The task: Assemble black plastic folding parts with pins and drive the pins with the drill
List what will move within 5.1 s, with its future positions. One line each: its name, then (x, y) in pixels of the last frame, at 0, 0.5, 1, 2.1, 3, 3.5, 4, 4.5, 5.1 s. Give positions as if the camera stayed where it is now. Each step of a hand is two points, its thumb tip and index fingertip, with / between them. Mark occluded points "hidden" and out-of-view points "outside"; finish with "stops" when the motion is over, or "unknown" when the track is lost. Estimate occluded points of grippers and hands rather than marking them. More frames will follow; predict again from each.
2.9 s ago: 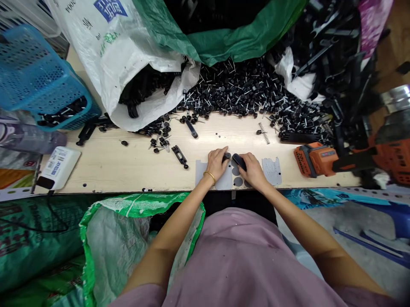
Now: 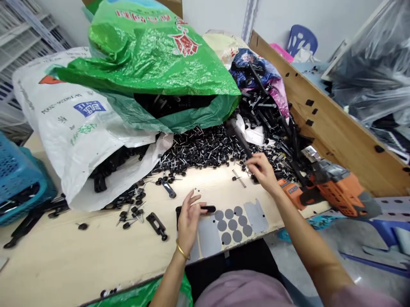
black plastic channel bar: (202, 209) (197, 213) (210, 211) (228, 239) (213, 213) stops
short black ball-end link: (178, 215) (180, 230) (204, 252) (234, 290) (203, 243) (201, 243) (202, 233) stops
black forked plastic arm: (240, 139) (238, 200) (245, 200) (243, 207) (238, 204) (239, 204) (242, 208) stops
black-headed metal pin: (234, 178) (234, 178) (234, 178) (234, 178) (234, 178) (234, 178) (234, 175) (231, 173) (232, 201)
black-headed metal pin: hidden hidden hidden hidden hidden hidden hidden (189, 183) (192, 214)
left hand: (195, 205)/(195, 192) (233, 227)/(222, 207) (208, 217)/(210, 209) (227, 249)/(229, 225) (217, 215)/(222, 205) (218, 215)/(222, 205) (199, 187)/(200, 180) (189, 187)/(190, 184) (192, 216)/(192, 211)
right hand: (252, 164)/(247, 163) (241, 206)/(235, 200) (240, 202)/(236, 201) (236, 210)/(229, 223) (228, 217)/(225, 208) (228, 218)/(223, 205) (238, 177)/(235, 175) (236, 179)/(230, 175) (235, 203)/(234, 199)

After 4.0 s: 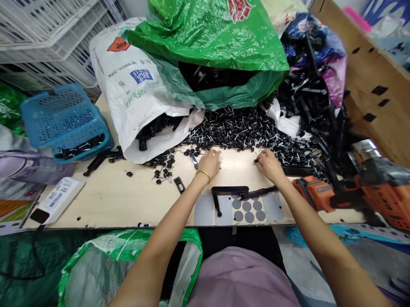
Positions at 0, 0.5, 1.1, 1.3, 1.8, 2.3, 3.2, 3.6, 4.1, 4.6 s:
black plastic channel bar: (231, 189) (231, 189) (231, 189) (233, 190) (230, 189) (230, 189) (227, 184) (232, 180) (232, 181) (245, 182)
short black ball-end link: (217, 203) (217, 203) (217, 203) (219, 205) (215, 202) (215, 198) (216, 192) (221, 185) (221, 185) (228, 197)
black forked plastic arm: (259, 193) (259, 193) (259, 193) (264, 190) (260, 192) (266, 193) (263, 192) (267, 194) (264, 199) (273, 196)
black-headed metal pin: (256, 160) (254, 157) (251, 183) (251, 187) (251, 189) hidden hidden hidden hidden hidden
black-headed metal pin: hidden (212, 157) (212, 184) (219, 188) (211, 187) hidden hidden hidden hidden hidden
left hand: (220, 164)/(223, 157) (212, 161)/(214, 158) (212, 186)/(212, 182) (216, 192)/(218, 188) (213, 190)/(212, 189) (221, 199)/(212, 185) (219, 199)/(212, 185) (224, 196)/(217, 182) (222, 197)/(214, 181) (226, 192)/(240, 179)
right hand: (261, 162)/(258, 160) (258, 164)/(253, 159) (254, 184)/(254, 181) (253, 187)/(252, 183) (253, 192)/(251, 189) (252, 197)/(246, 187) (226, 191)/(214, 182) (232, 187)/(219, 179) (231, 194)/(219, 181) (256, 196)/(257, 180)

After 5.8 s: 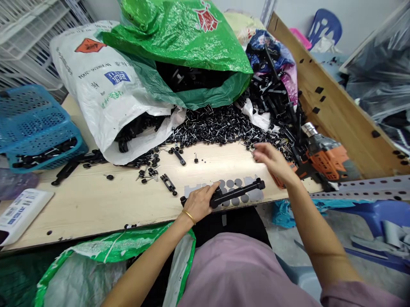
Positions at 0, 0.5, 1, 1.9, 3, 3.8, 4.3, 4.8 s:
black plastic channel bar: (216, 195) (224, 227) (241, 195) (214, 163) stops
black forked plastic arm: (239, 192) (240, 225) (249, 188) (214, 158) stops
short black ball-end link: (179, 157) (179, 157) (179, 157) (179, 157) (207, 187) (207, 188) (216, 187) hidden
black plastic channel bar: hidden hidden hidden (190, 83) (237, 185) (240, 185) (224, 183) (226, 184)
left hand: (211, 201)/(219, 182) (235, 244)/(229, 216) (245, 203)/(240, 186) (168, 162)/(176, 150) (209, 188)/(208, 183) (209, 188)/(209, 183) (218, 187)/(216, 181) (220, 188)/(218, 181)
right hand: (254, 157)/(255, 147) (235, 243)/(247, 239) unknown

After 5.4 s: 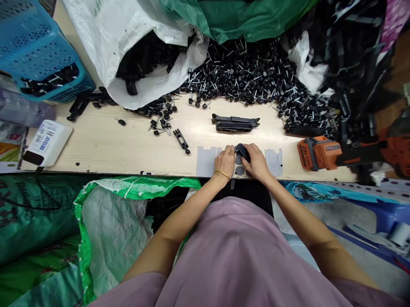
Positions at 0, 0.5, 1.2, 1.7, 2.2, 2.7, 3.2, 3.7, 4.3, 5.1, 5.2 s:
short black ball-end link: hidden hidden (235, 151) (217, 153) (217, 153) (217, 153) (217, 153) (219, 151) (242, 199) (250, 214) (246, 214)
black plastic channel bar: (243, 153) (242, 151) (244, 148) (239, 147) (239, 147) (239, 147) (239, 147) (239, 153) (240, 163) (246, 177) (245, 178)
black forked plastic arm: hidden hidden hidden hidden hidden (370, 33) (283, 138) (327, 137) (296, 125) (291, 140) (284, 135)
left hand: (235, 154)/(234, 148) (238, 151)/(238, 144) (237, 150)/(238, 142) (246, 200)/(254, 193) (251, 215)/(252, 213) (213, 136)/(214, 145) (245, 158)/(242, 151) (256, 176)/(259, 156) (248, 168)/(247, 161) (247, 182)/(249, 169) (247, 183)/(249, 170)
right hand: (244, 158)/(241, 146) (244, 158)/(239, 146) (242, 158)/(239, 145) (312, 68)/(324, 59) (324, 76)/(333, 71) (370, 61)/(370, 57) (319, 138)/(297, 140) (296, 144)/(290, 157) (269, 138)/(252, 145) (269, 149)/(264, 163) (264, 149)/(260, 162)

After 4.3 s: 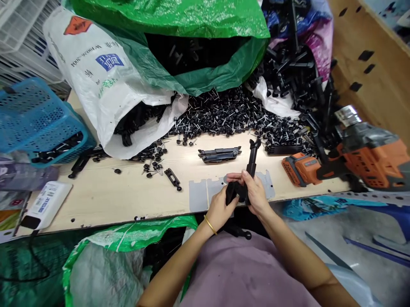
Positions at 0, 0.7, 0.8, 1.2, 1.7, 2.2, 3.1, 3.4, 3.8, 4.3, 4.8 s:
short black ball-end link: (240, 232) (247, 249) (243, 251) (238, 246) (206, 201) hidden hidden (200, 193) stops
black plastic channel bar: (230, 194) (237, 208) (236, 208) (237, 205) (220, 182) (211, 184) (212, 182) (215, 180) (215, 180) (213, 180) (216, 180)
black forked plastic arm: (250, 168) (252, 180) (245, 176) (249, 180) (245, 178) (244, 175) (240, 165) (235, 175) (235, 175) (238, 176) (239, 178)
black-headed metal pin: hidden hidden hidden hidden hidden hidden hidden (255, 137) (248, 164) (227, 177) hidden
black-headed metal pin: hidden hidden hidden hidden hidden hidden hidden hidden (193, 144) (192, 179) hidden
left hand: (237, 198)/(236, 191) (239, 213)/(238, 199) (239, 214)/(238, 200) (235, 211)/(236, 201) (220, 184)/(225, 178) (234, 195)/(230, 176) (236, 192)/(231, 175) (205, 163)/(206, 155) (192, 147)/(195, 141) (190, 180)/(193, 177) (199, 181)/(203, 175)
right hand: (245, 170)/(234, 177) (249, 180)/(247, 193) (244, 180)/(244, 193) (247, 181)/(246, 194) (252, 192)/(253, 197) (231, 189)/(232, 178) (238, 173)/(236, 167) (256, 138)/(256, 138) (249, 165)/(249, 162) (230, 179)/(228, 178) (235, 182)/(231, 173)

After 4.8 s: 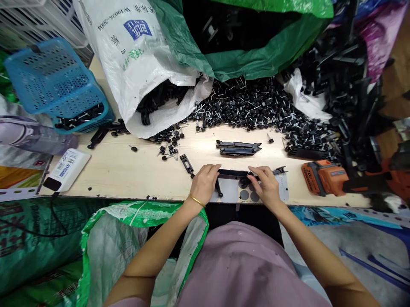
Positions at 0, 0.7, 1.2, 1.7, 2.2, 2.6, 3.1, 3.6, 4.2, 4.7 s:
short black ball-end link: (218, 187) (217, 185) (217, 185) (217, 186) (219, 194) (255, 226) (260, 230) (261, 237) (259, 233) (257, 231)
black plastic channel bar: (232, 173) (230, 173) (231, 173) (234, 175) (236, 173) (243, 193) (245, 199) (246, 204) (245, 202) (242, 201)
black forked plastic arm: (264, 176) (264, 176) (265, 179) (266, 178) (265, 179) (280, 166) (283, 166) (285, 169) (292, 171) (288, 171)
left hand: (216, 171)/(221, 167) (223, 183)/(216, 160) (220, 177)/(212, 158) (222, 191)/(208, 172) (234, 176)/(235, 174) (253, 200)/(251, 189) (245, 204)/(246, 183) (249, 210)/(251, 190) (244, 204)/(249, 191) (240, 199)/(248, 189)
right hand: (253, 179)/(250, 169) (247, 183)/(251, 172) (247, 182)/(248, 172) (224, 183)/(213, 173) (257, 191)/(255, 192) (259, 170)/(256, 181) (258, 178)/(251, 186) (257, 179)/(255, 193) (260, 178)/(255, 192) (256, 177)/(252, 189)

